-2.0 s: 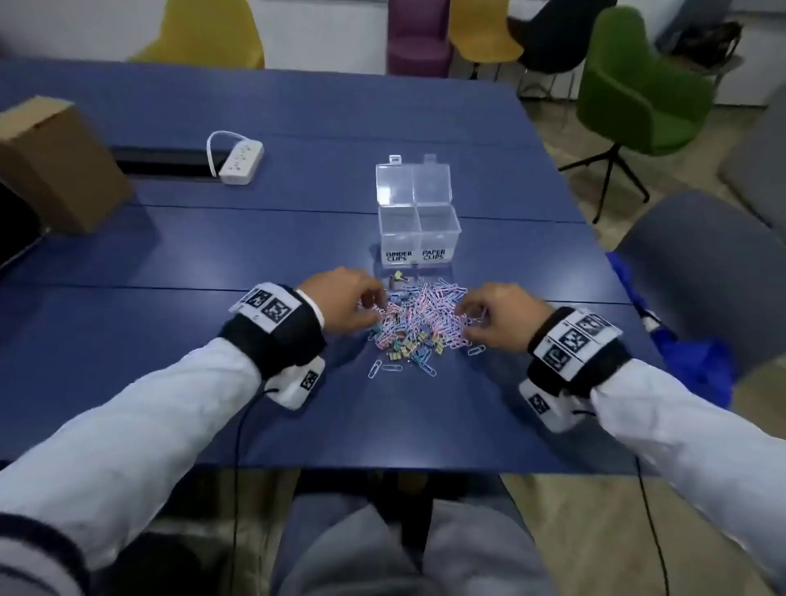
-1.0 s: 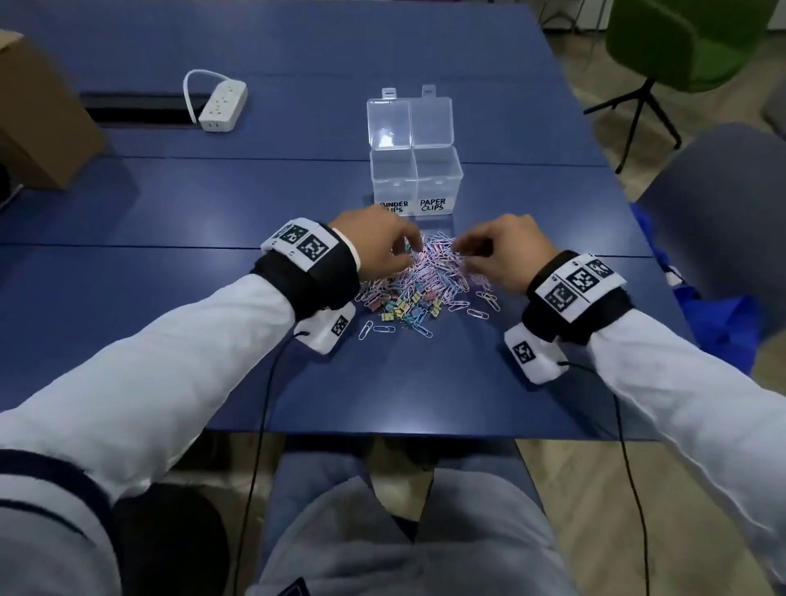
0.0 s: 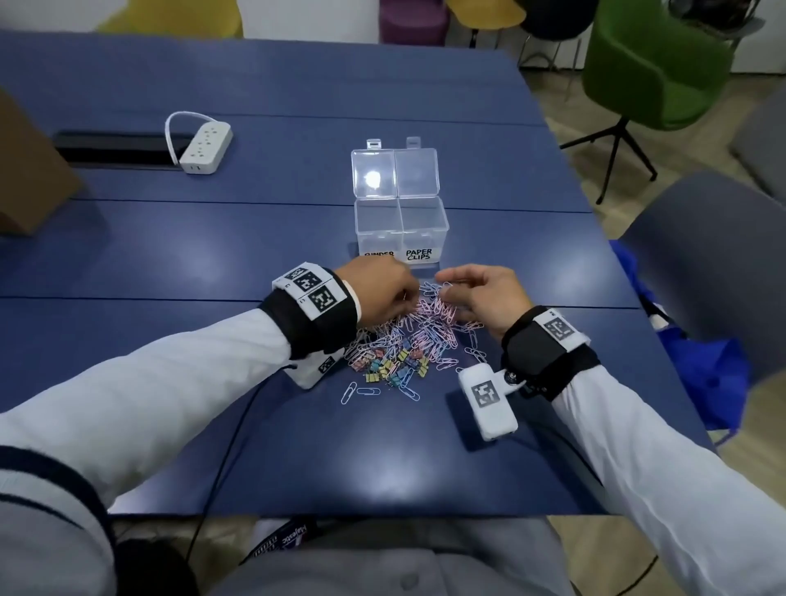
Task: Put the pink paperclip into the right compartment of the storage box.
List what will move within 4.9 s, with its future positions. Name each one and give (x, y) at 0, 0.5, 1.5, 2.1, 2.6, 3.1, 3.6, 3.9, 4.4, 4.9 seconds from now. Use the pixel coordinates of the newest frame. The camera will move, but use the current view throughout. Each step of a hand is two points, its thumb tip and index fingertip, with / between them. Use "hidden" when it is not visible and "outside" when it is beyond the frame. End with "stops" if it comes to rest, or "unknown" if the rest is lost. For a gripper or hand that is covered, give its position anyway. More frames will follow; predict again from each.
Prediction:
bunch of pink paperclips: hidden (462, 294) (431, 194) hidden hidden hidden hidden hidden hidden hidden
pink paperclips: hidden hidden hidden hidden hidden (466, 308) (444, 212) hidden hidden hidden
pale pink paperclip: hidden hidden hidden hidden hidden hidden (422, 276) (413, 181) hidden hidden
left hand: (413, 302)/(412, 304) (434, 324)/(441, 309) (421, 190)/(424, 186) (419, 286)/(418, 276) (424, 326)/(432, 297) (418, 317)/(431, 311) (420, 275)/(421, 268) (416, 185)/(413, 179) (414, 193)/(423, 191) (391, 246)/(398, 229)
right hand: (439, 294)/(437, 280) (461, 284)/(460, 267) (449, 195)/(435, 184) (437, 348)/(432, 311) (448, 328)/(442, 318) (463, 306)/(463, 296) (440, 206)/(450, 190) (420, 202)/(426, 191) (477, 313)/(472, 292) (456, 245)/(460, 245)

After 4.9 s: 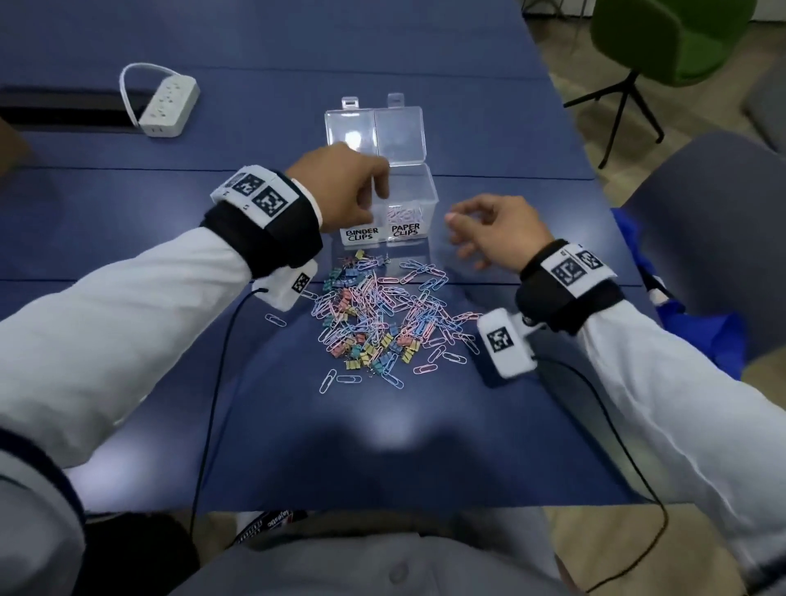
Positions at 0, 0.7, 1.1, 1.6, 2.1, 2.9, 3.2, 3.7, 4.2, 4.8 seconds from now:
clear plastic storage box: (384, 175) (388, 189) stops
pinch of pink and blue paperclips: hidden hidden hidden hidden hidden hidden (414, 292) (411, 171) hidden hidden
pink paperclip: hidden hidden hidden hidden hidden hidden hidden (380, 283) (405, 179) hidden
pink paperclip: hidden hidden hidden hidden hidden hidden hidden (497, 343) (497, 343) (472, 317)
left hand: (372, 220)/(380, 200) (363, 252)/(364, 247) (377, 221)/(380, 209) (359, 275)/(368, 265) (356, 273)/(361, 262) (381, 294)/(379, 275) (373, 288)/(381, 279) (375, 280)/(377, 273) (403, 179)/(401, 175) (364, 259)/(372, 255)
right hand: (445, 218)/(449, 217) (430, 236)/(437, 235) (442, 281)/(419, 260) (407, 291)/(377, 277) (412, 325)/(394, 293) (419, 320)/(403, 297) (420, 296)/(413, 285) (416, 182)/(418, 174) (437, 184)/(431, 167) (491, 333)/(485, 331)

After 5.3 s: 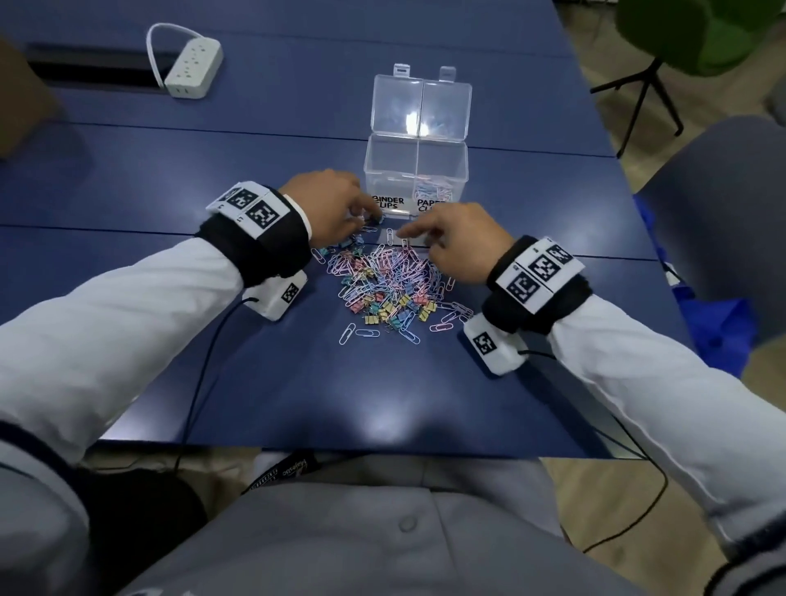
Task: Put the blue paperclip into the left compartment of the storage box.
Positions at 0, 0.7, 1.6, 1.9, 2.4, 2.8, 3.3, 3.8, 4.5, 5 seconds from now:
left hand: (364, 219)/(381, 211) (371, 213)/(360, 208) (342, 226)/(348, 221) (346, 225)/(350, 217) (366, 233)/(372, 224) (343, 242)/(349, 235) (329, 238)/(335, 232) (332, 252)/(346, 238) (339, 241)/(349, 228) (322, 250)/(334, 249)
right hand: (436, 244)/(397, 233) (391, 229)/(366, 227) (439, 251)/(400, 256) (418, 264)/(367, 254) (419, 264)/(376, 265) (407, 258)/(370, 266) (385, 250)/(342, 246) (391, 250)/(363, 252) (374, 266)/(350, 272) (374, 249)/(345, 247)

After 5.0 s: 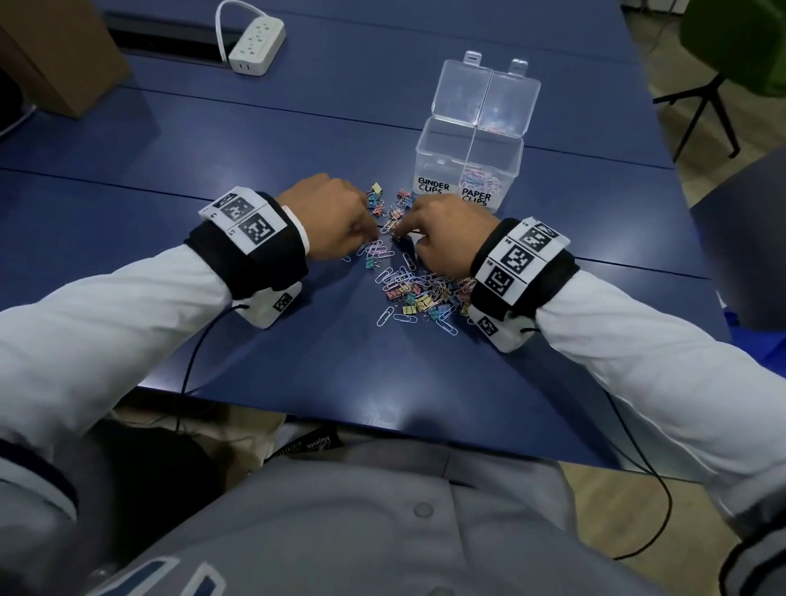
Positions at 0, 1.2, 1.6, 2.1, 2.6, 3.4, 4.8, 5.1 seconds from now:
bunch of pastel paperclips: hidden hidden hidden hidden hidden hidden (483, 186) (502, 130)
pale paperclips: hidden hidden hidden hidden hidden hidden (438, 248) (445, 229)
teal binder clip: (370, 263) (370, 263) (370, 263) (322, 282) hidden hidden hidden hidden
left hand: (368, 232)/(379, 233) (388, 204)/(373, 197) (365, 237)/(375, 232) (331, 279)/(324, 271) (342, 249)/(350, 237) (411, 263)/(422, 249) (433, 245)/(428, 242) (441, 221)/(434, 222)
right hand: (420, 235)/(391, 232) (423, 240)/(403, 232) (416, 233)/(385, 230) (415, 240)/(360, 240) (456, 258)/(401, 258) (456, 276)/(446, 249) (490, 202)/(488, 193) (502, 138)/(507, 131)

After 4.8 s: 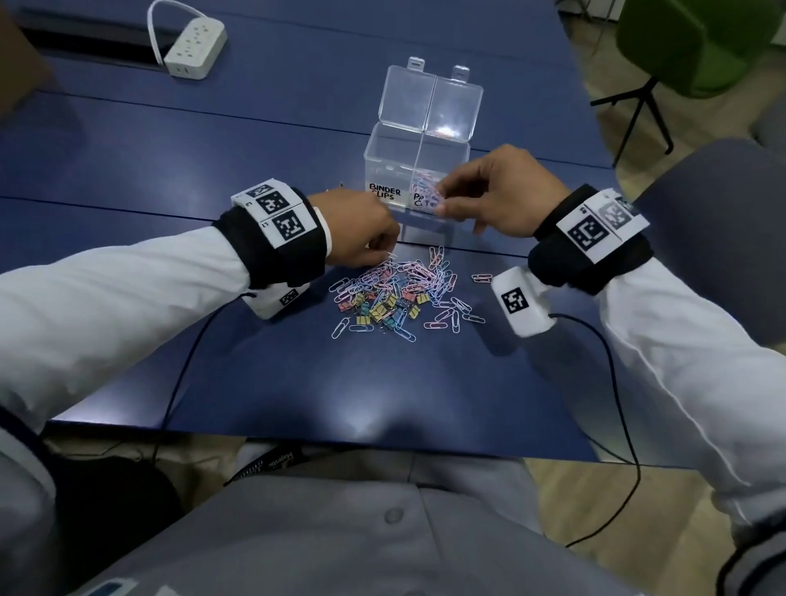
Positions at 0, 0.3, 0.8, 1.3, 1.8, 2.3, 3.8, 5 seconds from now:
bunch of pastel paperclips: (430, 192) (447, 136) hidden hidden hidden hidden hidden hidden
pale paperclips: (392, 254) (397, 235) hidden hidden hidden hidden hidden hidden
left hand: (387, 251)/(382, 248) (393, 228)/(386, 229) (442, 134)/(438, 137) (367, 225)/(374, 219) (345, 229)/(360, 222) (359, 260)/(367, 256) (406, 259)/(406, 257) (469, 131)/(457, 130)
right hand: (437, 208)/(436, 198) (447, 144)/(452, 136) (495, 159)/(477, 146) (471, 279)/(462, 267) (439, 271)/(430, 244) (415, 283)/(402, 265) (459, 149)/(457, 134) (462, 282)/(452, 257)

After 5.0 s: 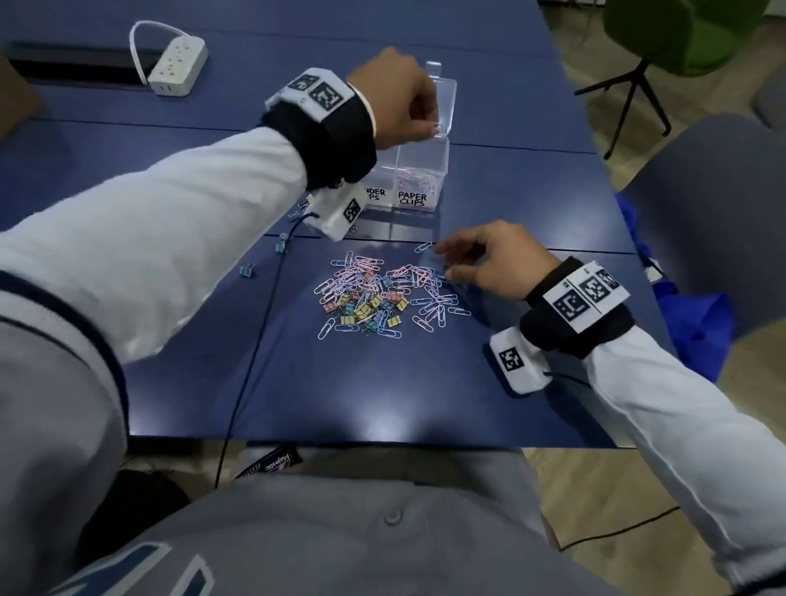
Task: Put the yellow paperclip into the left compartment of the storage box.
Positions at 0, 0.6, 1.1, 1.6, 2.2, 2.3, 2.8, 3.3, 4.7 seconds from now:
pink binder clip: hidden hidden hidden hidden (338, 228) (324, 219) hidden hidden hidden
left hand: (440, 126)/(430, 126) (366, 289)/(368, 278) (343, 305)/(348, 288) (337, 304)/(347, 290) (270, 243)/(266, 229) (270, 243)/(269, 229) (324, 303)/(323, 286) (284, 238)/(287, 223) (339, 268)/(337, 265)
right hand: (445, 275)/(434, 252) (402, 300)/(396, 278) (397, 306)/(385, 291) (394, 309)/(384, 292) (340, 238)/(336, 224) (325, 225)/(321, 211) (351, 294)/(341, 282) (335, 303)/(324, 287) (387, 255)/(383, 242)

